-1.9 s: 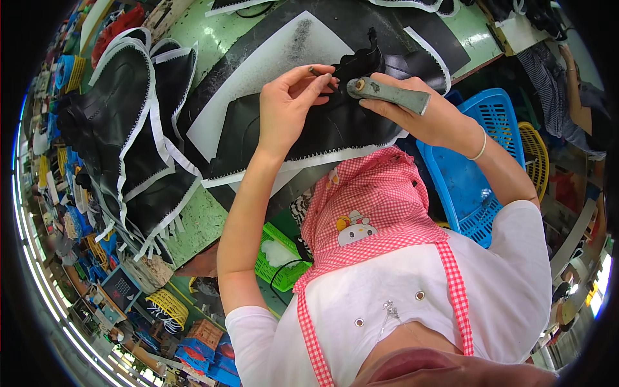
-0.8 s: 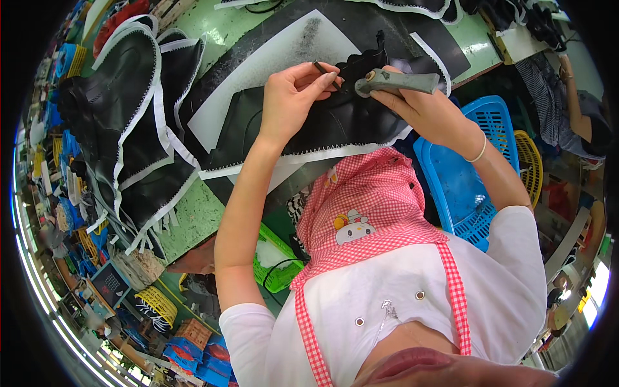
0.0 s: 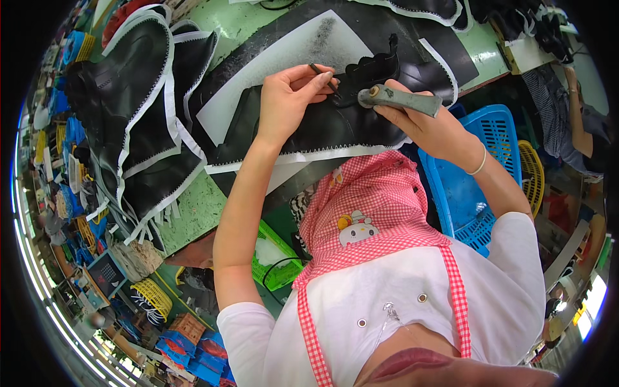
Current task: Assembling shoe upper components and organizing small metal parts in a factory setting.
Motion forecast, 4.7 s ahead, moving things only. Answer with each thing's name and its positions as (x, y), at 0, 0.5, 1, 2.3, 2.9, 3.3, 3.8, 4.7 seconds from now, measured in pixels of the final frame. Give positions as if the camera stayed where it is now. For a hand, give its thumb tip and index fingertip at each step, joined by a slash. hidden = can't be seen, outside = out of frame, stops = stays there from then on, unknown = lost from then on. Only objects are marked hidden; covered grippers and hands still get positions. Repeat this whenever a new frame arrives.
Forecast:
metal hammer with wooden handle: (399, 99) (397, 77) (457, 47) (383, 4) (421, 63) (401, 92) (388, 80) (394, 82)
thin metal hole punch: (322, 75) (327, 85) (333, 85) hidden (75, 139) (324, 86) (335, 104) (326, 82)
black shoe upper with white trim: (334, 121) (336, 120) (331, 119) (319, 96) (122, 93) (116, 88) stops
black shoe upper with white trim: hidden hidden hidden outside (303, 20) (322, 103) (327, 109) (336, 107)
left hand: (327, 74)/(333, 73) (335, 87)/(336, 82) (335, 90)/(334, 83) (235, 75)/(199, 89) (86, 125)/(78, 126) (331, 101)/(323, 96) (329, 109)/(329, 104) (330, 94)/(331, 87)
right hand: (387, 116)/(377, 97) (387, 99)/(376, 82) (394, 88)/(379, 67) (379, 13)/outside (403, 63)/(405, 45) (380, 106)/(380, 82) (373, 86)/(375, 68) (375, 97)/(373, 81)

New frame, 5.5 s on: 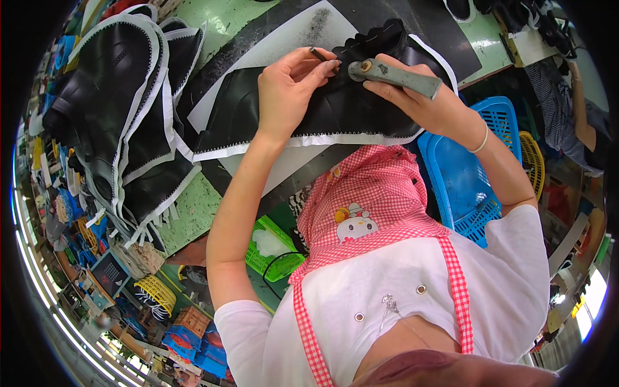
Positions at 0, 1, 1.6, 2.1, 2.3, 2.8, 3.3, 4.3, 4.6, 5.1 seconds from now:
metal hammer with wooden handle: (394, 75) (390, 67) (389, 79) (383, 57) (379, 68) (404, 37) (382, 78) (418, 65) outside outside
thin metal hole punch: (322, 58) (323, 65) (297, 59) (296, 55) (295, 53) (318, 70) (300, 62) hidden hidden hidden
black shoe upper with white trim: (329, 102) (322, 104) (319, 103) (319, 105) (314, 98) (320, 104) (317, 105) (312, 78) (83, 103) (103, 79)
left hand: (332, 65)/(335, 60) (331, 70)/(329, 62) (309, 64)/(313, 59) (322, 74)/(319, 67) (304, 60)/(310, 58) (319, 78)/(317, 68) (310, 63)/(315, 61) (249, 66)/(216, 80) (55, 162)/(52, 181) (107, 119)/(99, 128)
right hand: (377, 88)/(371, 73) (370, 94)/(357, 78) (371, 95)/(365, 81) (361, 86)/(350, 66) (359, 91)/(354, 77) (365, 62)/(351, 47) (366, 96)/(359, 80) (389, 78)/(380, 58) outside outside

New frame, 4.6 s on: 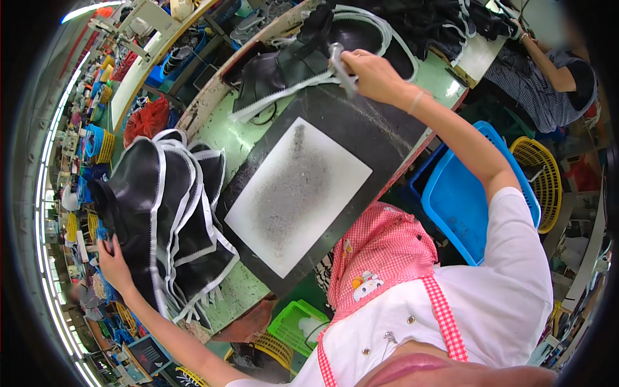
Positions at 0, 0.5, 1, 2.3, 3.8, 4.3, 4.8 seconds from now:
metal hammer with wooden handle: (348, 73) (347, 96) (348, 180) (318, 166) (324, 157) (326, 156) (349, 167)
thin metal hole punch: hidden hidden (307, 211) (321, 206) (315, 199) (324, 204) (284, 198)
black shoe upper with white trim: (137, 198) (149, 182) (165, 194) stops
black shoe upper with white trim: (308, 60) (280, 100) (309, 210) stops
left hand: (114, 236)/(110, 249) (156, 216)/(149, 221) (314, 216)/(302, 211) (319, 210)/(317, 204) (318, 202)/(308, 212) (319, 207)/(318, 200) (292, 204)/(294, 195)
right hand: (345, 82)/(346, 67) (345, 99)/(344, 90) (340, 184)/(336, 169) (325, 177)/(314, 162) (331, 178)/(313, 153) (325, 164)/(311, 148) (341, 188)/(334, 179)

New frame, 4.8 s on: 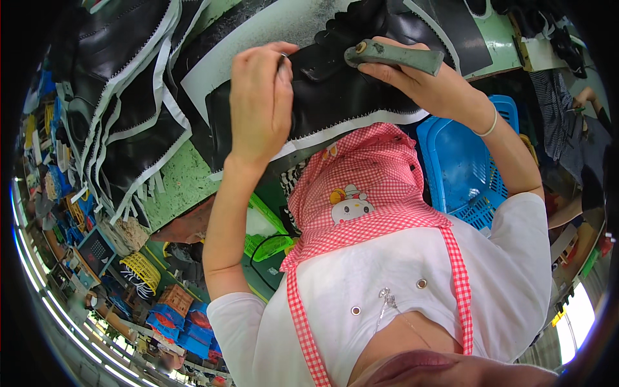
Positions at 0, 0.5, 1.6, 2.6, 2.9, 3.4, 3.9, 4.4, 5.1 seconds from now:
metal hammer with wooden handle: (394, 55) (392, 59) (395, 55) (382, 57) (373, 39) (437, 27) (378, 69) outside (417, 29)
thin metal hole punch: (282, 61) (311, 49) (309, 45) (294, 49) (298, 52) (306, 57) (287, 52) hidden hidden
black shoe upper with white trim: (329, 95) (327, 95) (325, 97) (316, 101) (318, 97) (320, 93) (344, 76) (82, 59) (98, 53)
left hand: (292, 72)/(298, 60) (321, 53)/(323, 42) (320, 48)/(326, 42) (303, 52)/(308, 48) (314, 62)/(313, 53) (311, 67)/(309, 56) (304, 58)/(278, 58) (52, 112)/(44, 134) (164, 26)/(152, 28)
right hand: (373, 75)/(364, 61) (369, 76)/(365, 65) (376, 71)/(374, 59) (367, 77)/(361, 61) (359, 75)/(341, 51) (359, 74)/(341, 44) (362, 85)/(353, 75) outside (409, 27)/(414, 21)

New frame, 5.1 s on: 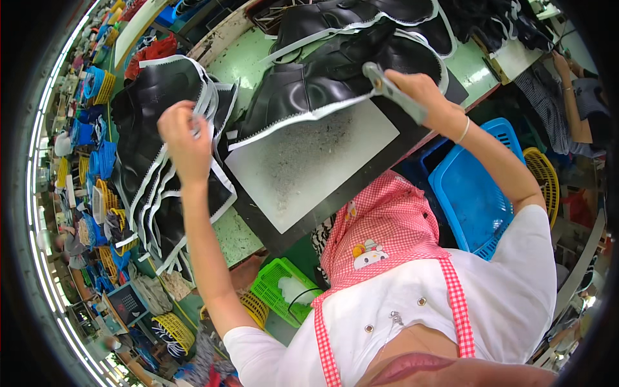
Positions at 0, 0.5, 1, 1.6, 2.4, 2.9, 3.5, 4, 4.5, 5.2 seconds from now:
metal hammer with wooden handle: (395, 93) (374, 36) (392, 45) (372, 145) (348, 144) (367, 156) (366, 154) (366, 153) (350, 167) (369, 156)
thin metal hole punch: hidden hidden hidden (290, 145) (316, 193) (316, 191) (287, 149) (300, 156) (281, 156) (310, 149)
black shoe upper with white trim: (334, 77) (340, 76) (349, 88) (322, 189) (319, 189) (314, 191) (314, 188) (317, 188) (330, 184) (313, 190)
left hand: (204, 116)/(195, 118) (285, 83)/(268, 69) (340, 80)/(326, 64) (316, 166)/(287, 156) (313, 182)/(311, 183) (314, 182)/(312, 180) (290, 156)/(290, 148) (298, 159)/(299, 145) (281, 156)/(285, 146) (320, 154)/(320, 146)
right hand: (388, 93)/(390, 87) (372, 43)/(369, 33) (387, 48)/(379, 29) (367, 138)/(359, 121) (349, 145)/(342, 131) (360, 175)/(345, 163) (353, 169)/(347, 161) (350, 173)/(347, 162) (341, 181)/(350, 165) (356, 173)/(348, 160)

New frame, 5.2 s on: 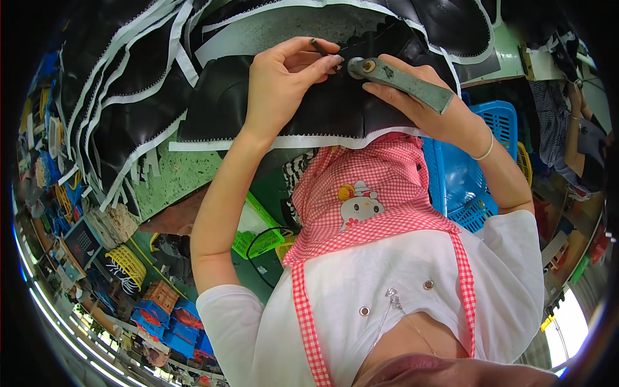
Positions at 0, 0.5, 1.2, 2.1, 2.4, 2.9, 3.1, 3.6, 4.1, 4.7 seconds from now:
metal hammer with wooden handle: (399, 81) (403, 78) (403, 79) (398, 77) (476, 49) (389, 70) (421, 66) (385, 92) (385, 21) (420, 97)
thin metal hole punch: (323, 52) (325, 56) (317, 54) (299, 52) (316, 60) (298, 61) (319, 70) hidden hidden hidden
black shoe upper with white trim: (324, 102) (324, 99) (321, 101) (317, 100) (316, 99) (312, 105) (318, 103) (335, 102) (93, 55) (116, 38)
black shoe upper with white trim: (392, 8) (392, 8) (392, 8) (392, 8) (392, 8) (392, 8) (392, 8) (392, 8) outside (346, 54)
left hand: (335, 60)/(336, 52) (336, 66)/(336, 58) (328, 59)/(333, 55) (308, 54)/(315, 49) (320, 68)/(320, 58) (308, 66)/(313, 58) (317, 75)/(316, 66) (311, 63)/(284, 56) (54, 101)/(47, 125) (314, 41)/(305, 25)
right hand: (378, 96)/(369, 78) (386, 88)/(377, 76) (392, 100)/(380, 81) (380, 97)/(373, 81) (390, 84)/(372, 53) (373, 95)/(361, 73) (364, 91)/(351, 66) (365, 108)/(360, 95) (379, 31)/(394, 20) (401, 102)/(411, 85)

